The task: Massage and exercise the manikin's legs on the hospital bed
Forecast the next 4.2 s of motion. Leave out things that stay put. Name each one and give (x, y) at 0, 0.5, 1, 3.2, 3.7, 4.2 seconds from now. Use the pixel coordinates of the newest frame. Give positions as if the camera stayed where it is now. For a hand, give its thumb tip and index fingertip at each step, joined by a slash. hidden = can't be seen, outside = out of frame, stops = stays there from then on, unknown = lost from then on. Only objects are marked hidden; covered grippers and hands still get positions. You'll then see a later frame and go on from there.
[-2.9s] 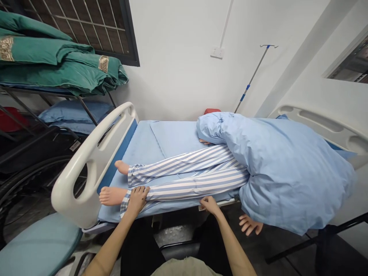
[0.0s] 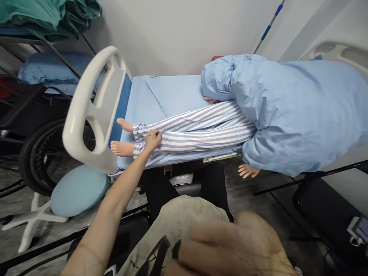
left hand: (161, 134)/(161, 135) (169, 160)/(168, 159) (170, 152)/(169, 154) (145, 154)/(140, 156) unknown

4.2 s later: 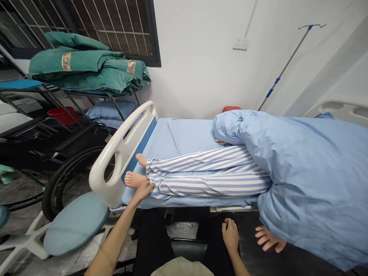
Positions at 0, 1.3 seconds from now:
left hand: (155, 182)/(152, 187) (154, 183)/(154, 179)

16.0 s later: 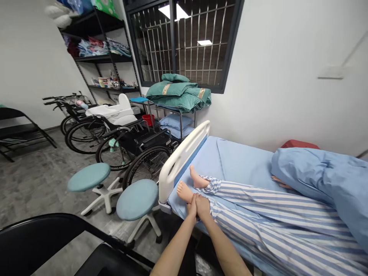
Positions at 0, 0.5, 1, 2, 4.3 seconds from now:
right hand: (198, 199)/(196, 198) (196, 206)/(196, 201) (203, 208)/(202, 203) (193, 186)/(197, 177) (194, 185)/(198, 178)

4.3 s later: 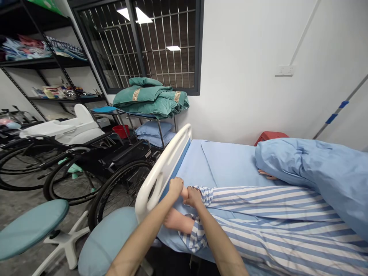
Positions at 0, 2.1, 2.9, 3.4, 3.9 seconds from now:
left hand: (180, 183)/(180, 183) (183, 180)/(182, 179) (172, 202)/(173, 202) (171, 204)/(167, 204) (175, 204)/(173, 207)
right hand: (184, 203)/(187, 192) (184, 201)/(188, 192) (187, 198)/(188, 192) (180, 234)/(178, 211) (182, 235)/(181, 215)

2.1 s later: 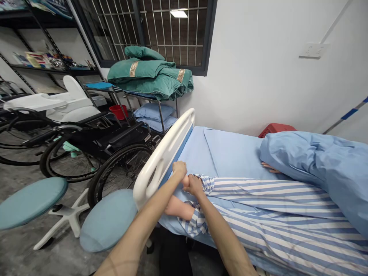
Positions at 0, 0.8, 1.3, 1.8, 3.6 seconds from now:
left hand: (184, 168)/(183, 167) (172, 191)/(173, 190) (172, 193)/(167, 191) (175, 193)/(173, 195) (178, 192)/(174, 194)
right hand: (184, 189)/(188, 180) (187, 186)/(188, 181) (179, 221)/(178, 199) (181, 222)/(181, 202) (181, 219)/(181, 203)

